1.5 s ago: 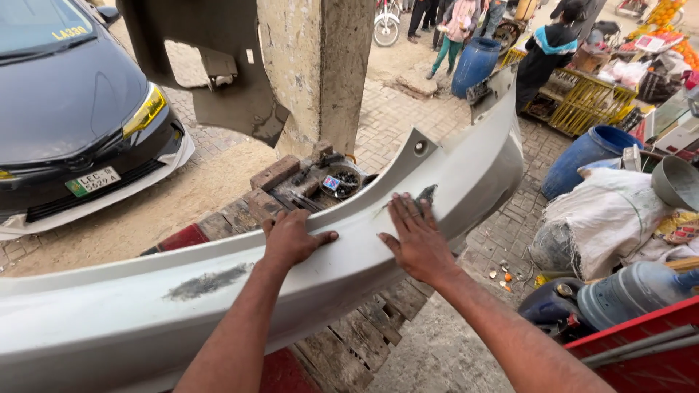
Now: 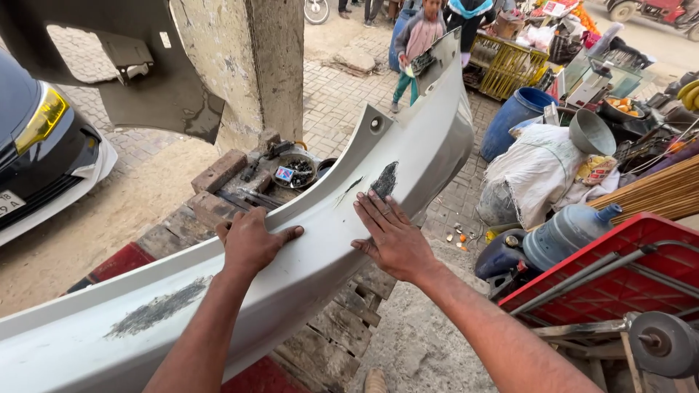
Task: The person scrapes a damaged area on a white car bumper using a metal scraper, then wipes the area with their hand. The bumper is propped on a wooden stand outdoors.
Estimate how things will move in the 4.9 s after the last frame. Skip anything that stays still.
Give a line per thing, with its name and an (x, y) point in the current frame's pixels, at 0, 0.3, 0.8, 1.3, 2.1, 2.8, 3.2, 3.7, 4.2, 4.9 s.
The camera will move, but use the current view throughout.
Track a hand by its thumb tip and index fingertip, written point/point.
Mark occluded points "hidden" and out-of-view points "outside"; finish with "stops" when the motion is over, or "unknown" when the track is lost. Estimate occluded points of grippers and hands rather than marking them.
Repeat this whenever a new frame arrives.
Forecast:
white car bumper: (246, 293) (245, 289) (242, 285) (239, 295) (234, 287) (231, 281) stops
left hand: (306, 228)/(270, 217) (302, 225)/(268, 216) (300, 223)/(268, 214) (301, 223)/(269, 214) (297, 217)/(264, 211) (290, 215)/(259, 211) stops
right hand: (350, 244)/(353, 205) (346, 227)/(354, 189) (335, 220)/(351, 185) (336, 219)/(345, 186) (319, 212)/(322, 186) (316, 205)/(318, 183) (317, 207)/(319, 184) (336, 191)/(343, 161) (341, 204)/(338, 175) (344, 196)/(345, 169)

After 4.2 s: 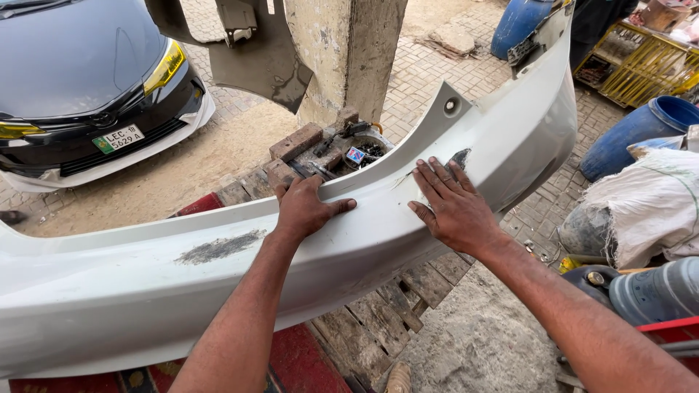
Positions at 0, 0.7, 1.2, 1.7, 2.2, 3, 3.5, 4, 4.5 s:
right hand: (410, 205)/(413, 174) (414, 198)/(422, 168) (422, 196)/(437, 166) (421, 200)/(436, 168) (416, 212)/(426, 180) (417, 214)/(423, 186) (423, 205)/(429, 172) (428, 192)/(434, 163) (429, 191)/(429, 164)

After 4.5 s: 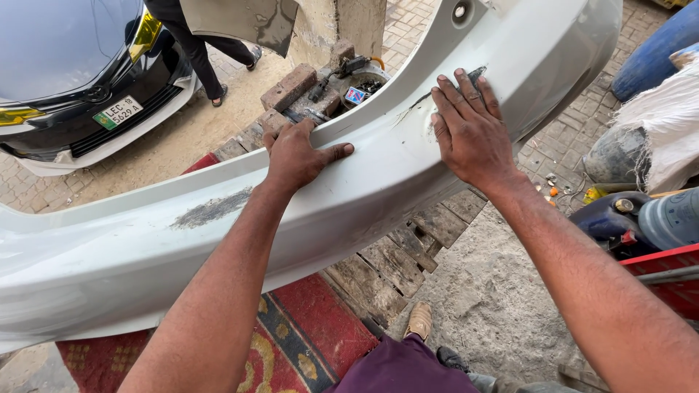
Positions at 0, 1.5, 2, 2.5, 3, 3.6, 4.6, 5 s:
right hand: (433, 117)/(432, 86) (438, 124)/(438, 99) (437, 127)/(438, 103) (438, 129)/(439, 107) (440, 130)/(441, 109) (442, 131)/(440, 109) (417, 163)/(421, 116) (434, 137)/(440, 94)

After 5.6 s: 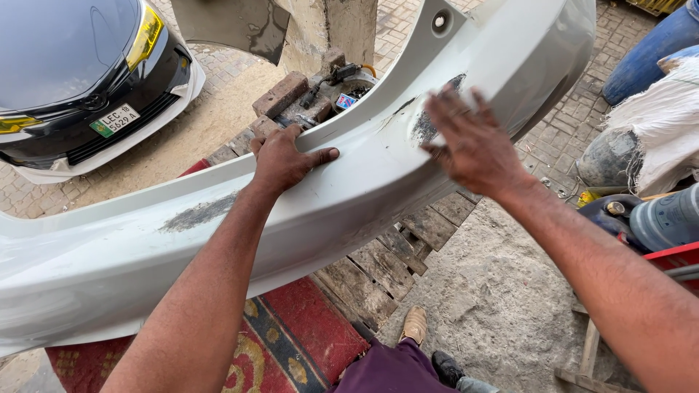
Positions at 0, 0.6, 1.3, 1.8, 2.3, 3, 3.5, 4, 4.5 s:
right hand: (418, 149)/(423, 102) (420, 135)/(430, 93) (378, 167)/(390, 117) (392, 167)/(398, 122) (385, 168)/(391, 125) (417, 146)/(429, 101) (392, 180)/(399, 133) (405, 132)/(430, 94) (382, 188)/(396, 141)

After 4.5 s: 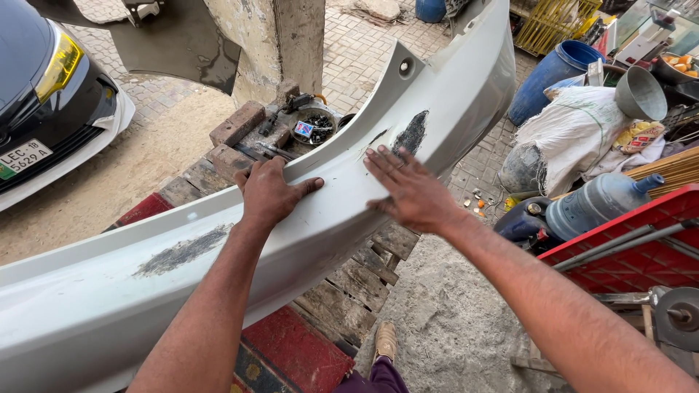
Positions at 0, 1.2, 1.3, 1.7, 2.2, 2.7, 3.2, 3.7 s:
right hand: (361, 205)/(366, 162) (390, 189)/(405, 146) (392, 186)/(404, 146) (389, 183)/(401, 142) (381, 190)/(386, 150) (385, 184)/(398, 142) (373, 205)/(377, 157) (381, 197)/(384, 143)

